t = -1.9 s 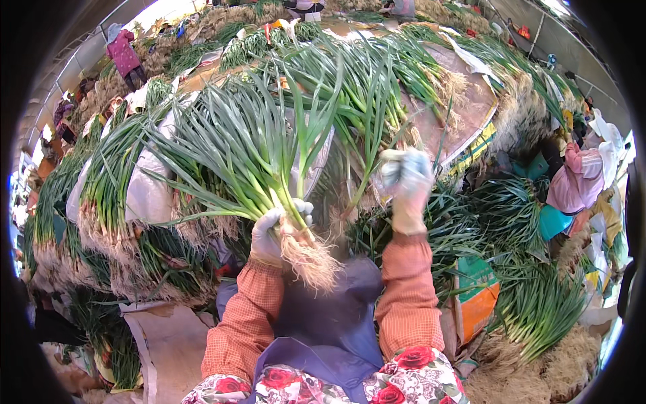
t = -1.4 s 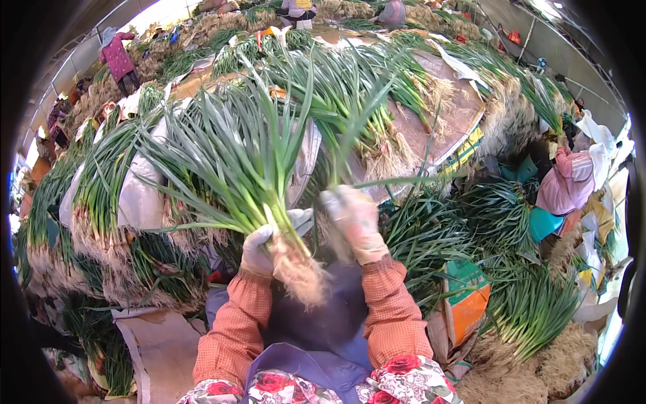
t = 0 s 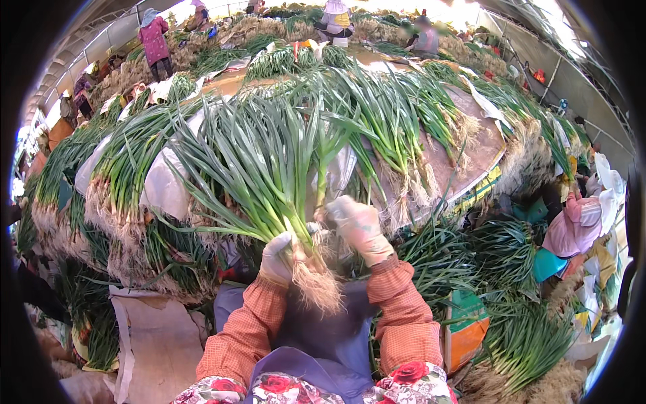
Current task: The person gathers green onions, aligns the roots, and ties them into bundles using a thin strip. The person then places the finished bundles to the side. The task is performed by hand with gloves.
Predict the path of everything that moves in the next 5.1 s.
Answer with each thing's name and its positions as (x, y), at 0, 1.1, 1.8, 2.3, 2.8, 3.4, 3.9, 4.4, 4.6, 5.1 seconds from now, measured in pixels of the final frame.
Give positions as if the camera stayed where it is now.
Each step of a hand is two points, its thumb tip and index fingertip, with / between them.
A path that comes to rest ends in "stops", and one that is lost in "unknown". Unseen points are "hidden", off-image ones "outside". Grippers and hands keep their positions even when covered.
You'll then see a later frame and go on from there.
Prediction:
large bunch of green onions: (273, 202) (261, 208) (264, 209) (275, 204) (279, 201) (286, 200) (280, 192) (270, 198) (273, 199) (275, 200)
few thin green onions: hidden hidden hidden hidden hidden hidden hidden (435, 257) (411, 284) (411, 284)
left hand: (287, 234)/(311, 223) (270, 241)/(301, 233) (277, 235)/(302, 222) (270, 229)/(302, 212) (272, 227)/(305, 211) (285, 223)/(317, 205) (274, 228)/(303, 207) (262, 223)/(270, 244) (257, 223)/(276, 226) (259, 222)/(289, 210)
right hand: (337, 207)/(337, 205) (316, 200)/(308, 190) (333, 231)/(333, 229) (347, 226)/(341, 217) (400, 188)/(391, 187) (355, 242)/(359, 233) (372, 200)/(388, 187) (432, 270)/(425, 265) (431, 289)/(423, 289) (412, 297)/(418, 302)

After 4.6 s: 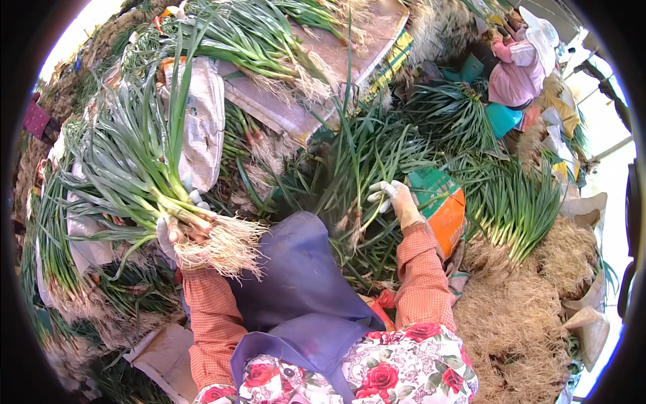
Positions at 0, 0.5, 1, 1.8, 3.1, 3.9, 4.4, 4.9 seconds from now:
large bunch of green onions: (156, 187) (161, 186) (156, 190) (148, 173) (164, 169) (151, 174) (163, 179) (161, 175)
left hand: (158, 221)/(174, 212) (159, 218)/(181, 186) (161, 224)/(179, 190) (161, 205)/(181, 167) (189, 200)/(205, 203) (161, 212)/(187, 171) (176, 203)/(196, 209) (183, 203)/(201, 200)
right hand: (383, 182)/(374, 186) (367, 199)/(375, 201) (381, 218)/(382, 225) (280, 95)/(289, 89) (207, 160)/(216, 157) (289, 100)/(294, 88) (247, 140)/(246, 152) (276, 152)/(266, 152)

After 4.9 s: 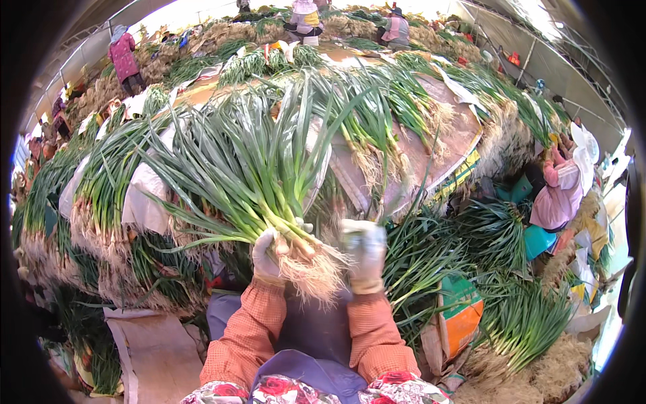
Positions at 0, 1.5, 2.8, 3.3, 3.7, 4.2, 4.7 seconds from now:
large bunch of green onions: (262, 197) (262, 195) (154, 123) hidden (149, 381) (167, 359) (163, 354)
left hand: (270, 228)/(288, 234) (284, 224)/(292, 227) (150, 117)/(172, 94) (43, 291)/(43, 279) (173, 373)/(171, 369) (196, 373)/(201, 367) (143, 346)/(138, 344)
right hand: (365, 225)/(357, 222) (363, 208)/(359, 212) (366, 247)/(356, 248) (236, 243)/(222, 232) (276, 242)/(272, 238) (330, 245)/(329, 241) (364, 152)/(379, 141)

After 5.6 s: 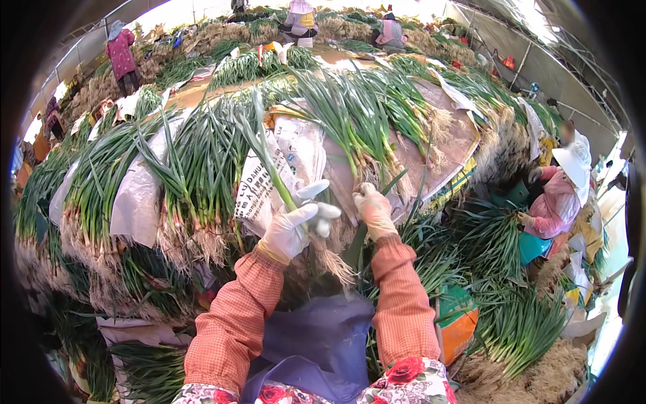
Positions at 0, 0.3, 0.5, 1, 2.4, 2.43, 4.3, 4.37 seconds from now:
small bunch of green onions: (288, 197) (289, 179) (296, 194) (315, 205) (286, 170) (284, 170) (309, 185) (310, 188)
left hand: (310, 204)/(320, 184) (319, 203)/(316, 185) (319, 222)/(320, 200) (331, 231)/(335, 224) (317, 185)/(311, 177) (321, 189)/(313, 181) (338, 207)/(336, 201) (339, 206)/(336, 201)
right hand: (353, 193)/(361, 189) (333, 221)/(336, 220) (349, 205)/(343, 196) (330, 197)/(324, 198) (331, 206)/(335, 200) (324, 214)/(329, 208) (336, 232)/(343, 220) (337, 235)/(342, 221)

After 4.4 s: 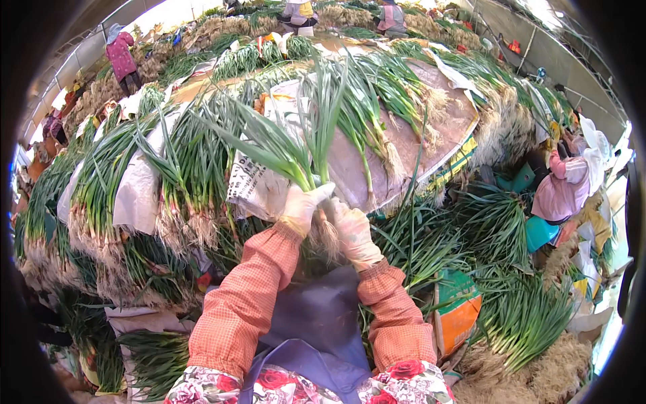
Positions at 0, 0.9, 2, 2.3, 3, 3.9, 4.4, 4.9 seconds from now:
small bunch of green onions: (301, 170) (278, 175) (271, 173) (275, 172) (301, 174) (309, 169) (284, 170) (303, 175)
single green onion: hidden (334, 147) (334, 147) (350, 156) (320, 159) hidden hidden hidden
slender green onion: hidden hidden hidden hidden hidden (335, 171) (555, 277) hidden
left hand: (329, 187)/(327, 182) (307, 182)/(308, 169) (303, 182)/(310, 175) (309, 191)/(310, 182) (336, 204)/(348, 195) (346, 194)/(356, 185) (317, 176)/(328, 173) (329, 184)/(337, 167)
right hand: (329, 216)/(335, 202) (318, 211)/(321, 209) (350, 202)/(358, 194) (351, 199)/(343, 199) (354, 223)/(353, 212) (360, 222)/(362, 218) (522, 324)/(521, 322) (397, 263)/(409, 231)

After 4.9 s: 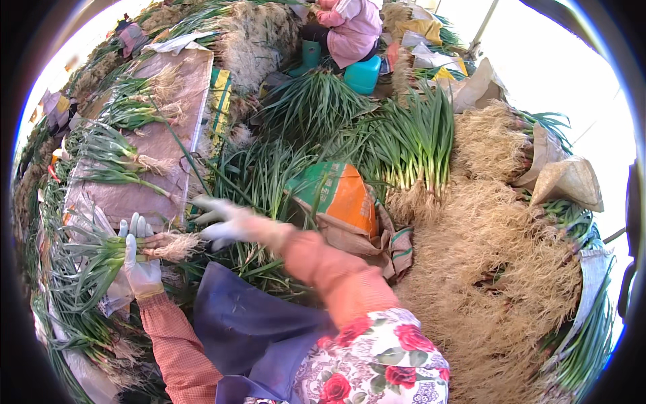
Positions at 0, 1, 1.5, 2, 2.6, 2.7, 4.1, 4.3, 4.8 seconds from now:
small bunch of green onions: (113, 250) (115, 242) (117, 247) (119, 255) (121, 242) (122, 240) (100, 227) (99, 236) (107, 236)
thin curved green onion: (136, 180) (128, 219) (130, 224) hidden hidden hidden hidden hidden hidden
left hand: (129, 236)/(126, 218) (139, 235)/(136, 225) (141, 235)/(139, 222) (139, 247)/(139, 232) (149, 237)/(151, 231) (152, 236)/(152, 229) (115, 221)/(119, 203) (119, 222)/(119, 211) (124, 230)/(121, 213)
right hand: (213, 231)/(204, 199) (165, 239)/(166, 233) (155, 239)/(146, 235) (143, 201)/(147, 203) (134, 230)/(133, 226) (135, 228)/(131, 223) (141, 153)/(152, 160) (139, 176)/(145, 176) (147, 152)/(153, 146)

